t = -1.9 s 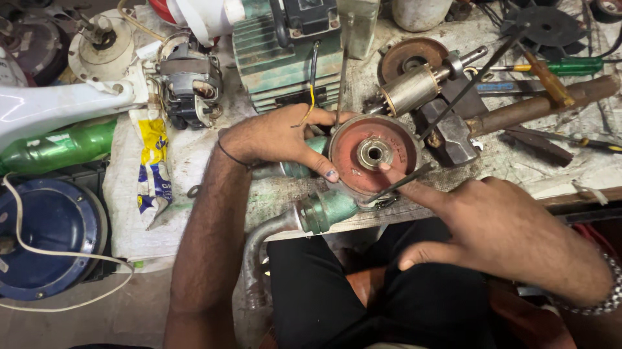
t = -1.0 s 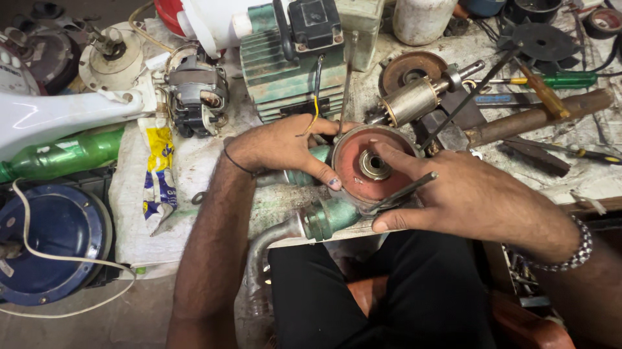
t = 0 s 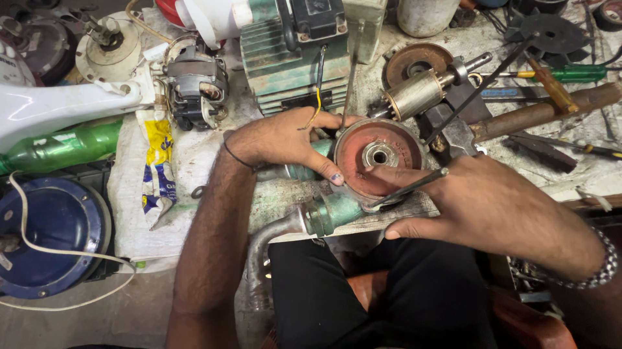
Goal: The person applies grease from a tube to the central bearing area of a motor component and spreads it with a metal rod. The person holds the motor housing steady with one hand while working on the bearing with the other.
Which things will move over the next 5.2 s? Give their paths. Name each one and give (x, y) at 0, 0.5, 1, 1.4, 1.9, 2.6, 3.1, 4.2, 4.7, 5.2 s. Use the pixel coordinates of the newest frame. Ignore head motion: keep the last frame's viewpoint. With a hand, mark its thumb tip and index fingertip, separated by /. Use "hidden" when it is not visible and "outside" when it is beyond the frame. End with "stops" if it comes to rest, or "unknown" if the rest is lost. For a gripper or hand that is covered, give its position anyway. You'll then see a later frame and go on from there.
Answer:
right hand: (407, 241)/(448, 216) (397, 221)/(384, 143) (401, 228)/(382, 145) (406, 231)/(396, 145) (414, 251)/(421, 185) (451, 275)/(392, 176) (406, 243)/(398, 147) (406, 224)/(405, 168) (403, 225)/(408, 166) (387, 231)/(397, 148)

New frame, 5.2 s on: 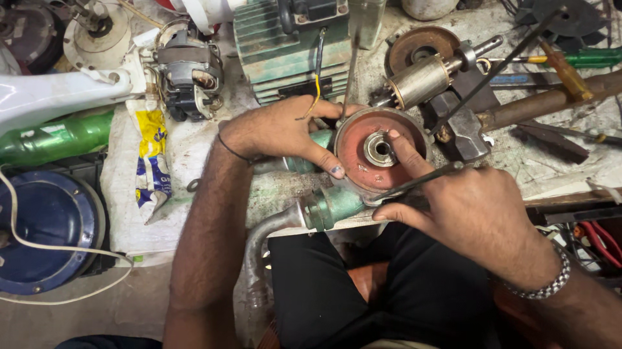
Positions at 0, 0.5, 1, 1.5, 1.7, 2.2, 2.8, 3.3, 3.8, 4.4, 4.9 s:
right hand: (388, 224)/(399, 138) (389, 223)/(389, 131) (405, 214)/(421, 137) (377, 212)/(417, 132) (379, 215)/(404, 140) (400, 221)/(388, 150) (395, 219)/(385, 152) (393, 227)/(382, 158) (393, 229)/(381, 160) (427, 230)/(390, 156) (382, 233)/(376, 151)

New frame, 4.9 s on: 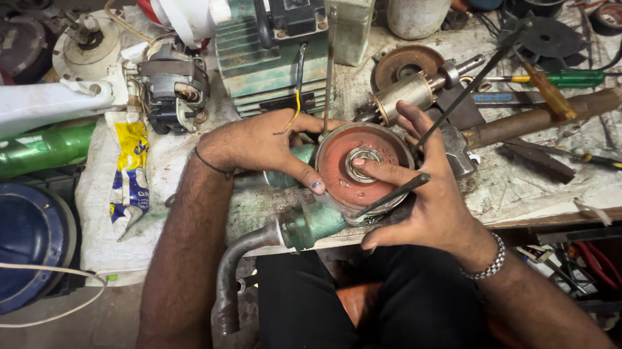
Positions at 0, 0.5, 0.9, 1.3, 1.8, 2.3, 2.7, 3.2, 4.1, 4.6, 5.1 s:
left hand: (317, 190)/(346, 132) (321, 192)/(347, 140) (319, 191)/(347, 137) (317, 189)/(339, 142) (321, 195)/(350, 138) (321, 190)/(343, 146) (320, 189)/(343, 144) (320, 187)/(344, 143) (321, 189)/(347, 138) (318, 187)/(342, 132) (319, 189)/(342, 140)
right hand: (368, 253)/(362, 167) (366, 245)/(368, 170) (379, 253)/(367, 166) (372, 249)/(365, 167) (371, 241)/(372, 171) (376, 245)/(381, 174) (366, 243)/(372, 154) (353, 243)/(371, 157) (393, 252)/(368, 167) (388, 246)/(362, 171) (383, 246)/(358, 173)

